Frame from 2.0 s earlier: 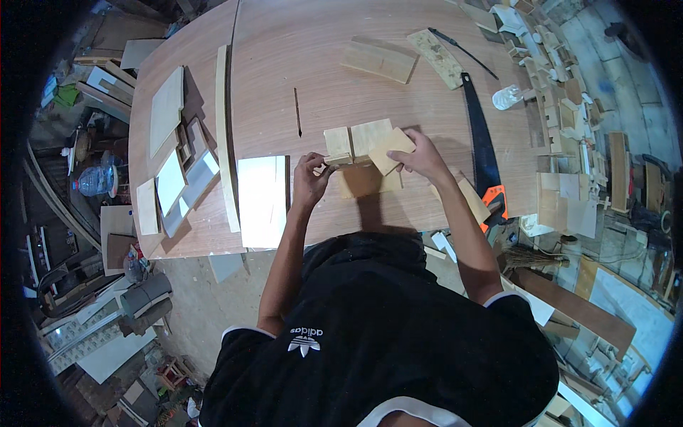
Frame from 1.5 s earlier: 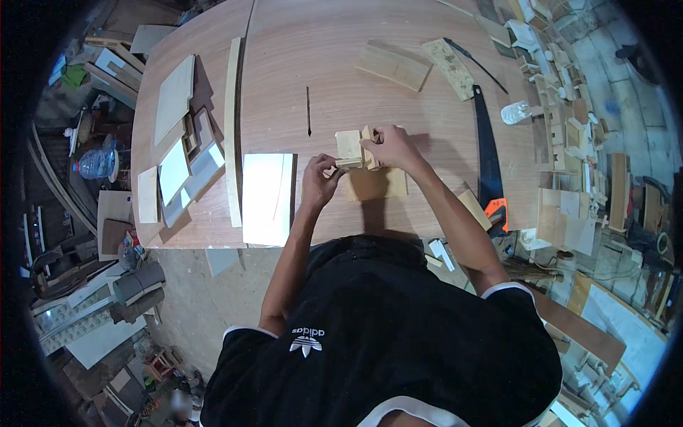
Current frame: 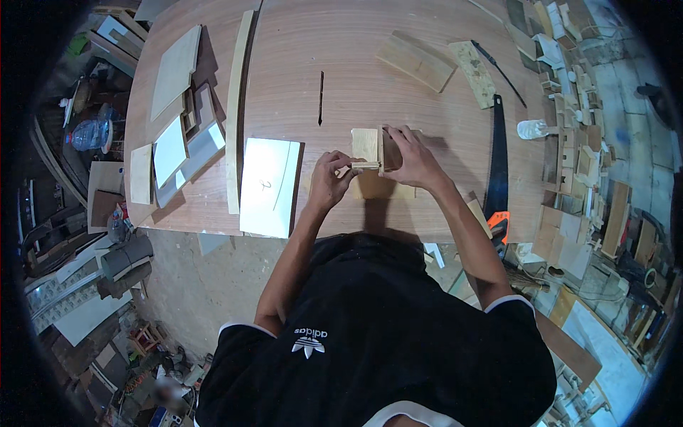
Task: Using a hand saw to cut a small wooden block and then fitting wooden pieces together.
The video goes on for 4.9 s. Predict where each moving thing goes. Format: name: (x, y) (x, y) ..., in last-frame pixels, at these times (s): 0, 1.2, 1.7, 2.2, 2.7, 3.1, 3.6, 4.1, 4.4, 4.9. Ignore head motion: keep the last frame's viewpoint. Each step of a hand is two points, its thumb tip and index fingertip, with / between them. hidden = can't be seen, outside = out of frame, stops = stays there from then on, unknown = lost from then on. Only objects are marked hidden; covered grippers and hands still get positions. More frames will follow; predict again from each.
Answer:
right hand: (384, 176)/(388, 125) (384, 172)/(388, 122) (381, 170)/(389, 123) (377, 174)/(389, 118) (389, 154)/(389, 141) (388, 152)/(386, 144) (383, 151)/(386, 143) (384, 157)/(385, 154) stops

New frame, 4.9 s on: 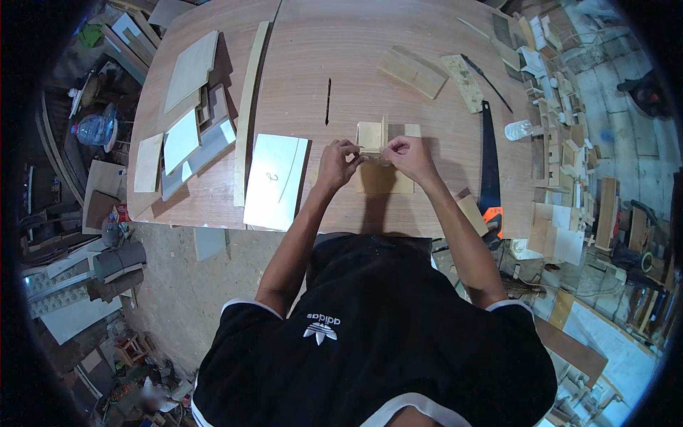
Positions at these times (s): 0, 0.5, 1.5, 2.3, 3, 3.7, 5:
small rectangular plywood piece: hidden (326, 173) (345, 141) (357, 139) stops
left hand: (366, 159)/(355, 156) (315, 159)/(314, 154) (339, 142)/(339, 143) (356, 142)/(352, 141) (359, 144)/(353, 139) (357, 145)/(351, 134) (352, 146)/(348, 136)

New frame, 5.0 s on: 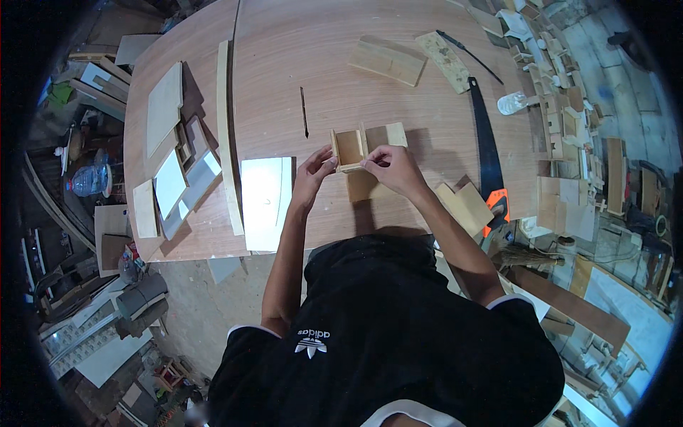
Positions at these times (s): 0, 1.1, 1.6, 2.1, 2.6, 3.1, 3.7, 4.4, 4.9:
small rectangular plywood piece: (335, 148) (337, 147) (337, 147) (336, 148) (336, 146) (338, 144) (343, 139) (352, 138) (343, 143)
left hand: (335, 159)/(330, 147) (336, 158)/(332, 148) (337, 158)/(332, 148) (336, 157)/(332, 147) (336, 157)/(332, 147) (337, 156)/(333, 147) (345, 153)/(342, 145) (355, 152)/(349, 145) (348, 155)/(345, 148)
right hand: (364, 163)/(370, 164) (367, 158)/(373, 160) (368, 158)/(373, 160) (380, 158)/(376, 152) (366, 171)/(362, 157) (353, 171)/(344, 167) (362, 170)/(356, 158) (369, 167)/(358, 151) (395, 161)/(389, 148)

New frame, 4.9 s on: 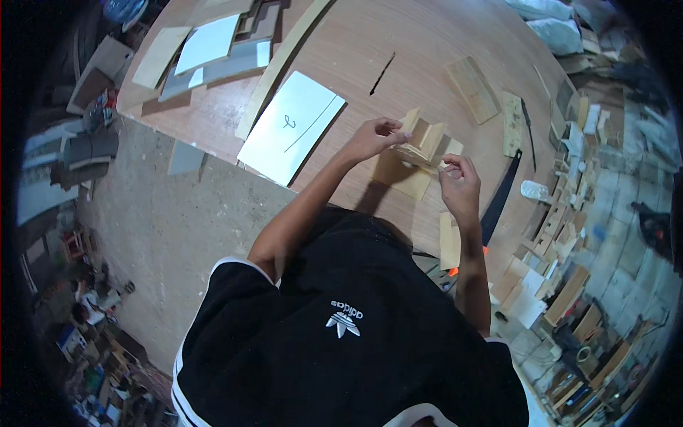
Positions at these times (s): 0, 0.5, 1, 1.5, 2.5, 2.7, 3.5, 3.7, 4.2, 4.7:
thin square plywood panel: (415, 157) (405, 149) (412, 150) (409, 147) (406, 148) (405, 148) (406, 149) (405, 150) (414, 146) (439, 149)
small rectangular plywood piece: (410, 125) (389, 119) (385, 116) (385, 119) (390, 121) (390, 121) (390, 121) (391, 122) (357, 118) (362, 136)
left hand: (411, 138)/(403, 129) (381, 125)/(377, 122) (371, 119)/(371, 120) (376, 127)/(376, 125) (385, 129)/(382, 123) (385, 129)/(383, 124) (384, 129)/(381, 123) (385, 129)/(382, 123) (343, 113)/(355, 120) (352, 117)/(347, 106)
right hand: (444, 172)/(448, 158) (420, 167)/(426, 160) (419, 170)/(425, 165) (411, 165)/(418, 155) (418, 162)/(422, 157) (417, 162)/(421, 156) (417, 162)/(421, 155) (415, 163)/(420, 157) (426, 158)/(427, 151) (454, 163)/(451, 154)

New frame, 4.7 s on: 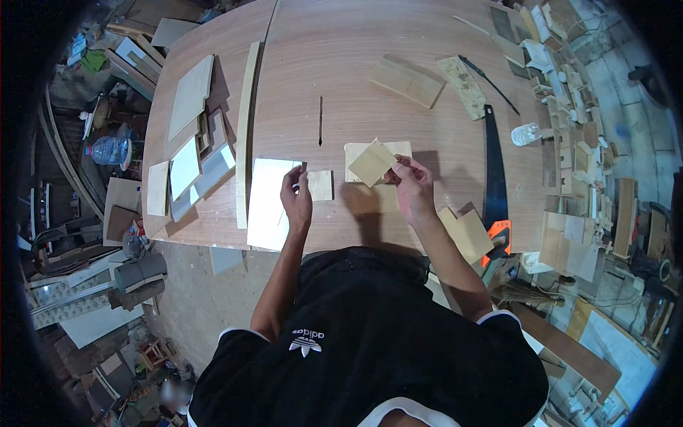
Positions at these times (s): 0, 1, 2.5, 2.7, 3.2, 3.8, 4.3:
thin square plywood panel: (372, 163) (421, 276) (441, 307) (441, 309) (468, 276) (464, 279) (456, 273)
left hand: (303, 177)/(298, 169) (414, 261)/(416, 254) (436, 290)/(433, 282) (440, 291)/(436, 285) (440, 264)/(443, 254) (439, 275)/(435, 267) (420, 268)/(426, 277)
right hand: (393, 167)/(388, 160) (435, 258)/(427, 247) (446, 295)/(448, 280) (447, 295)/(448, 282) (458, 285)/(470, 268) (456, 294)/(466, 295) (448, 303)/(452, 301)

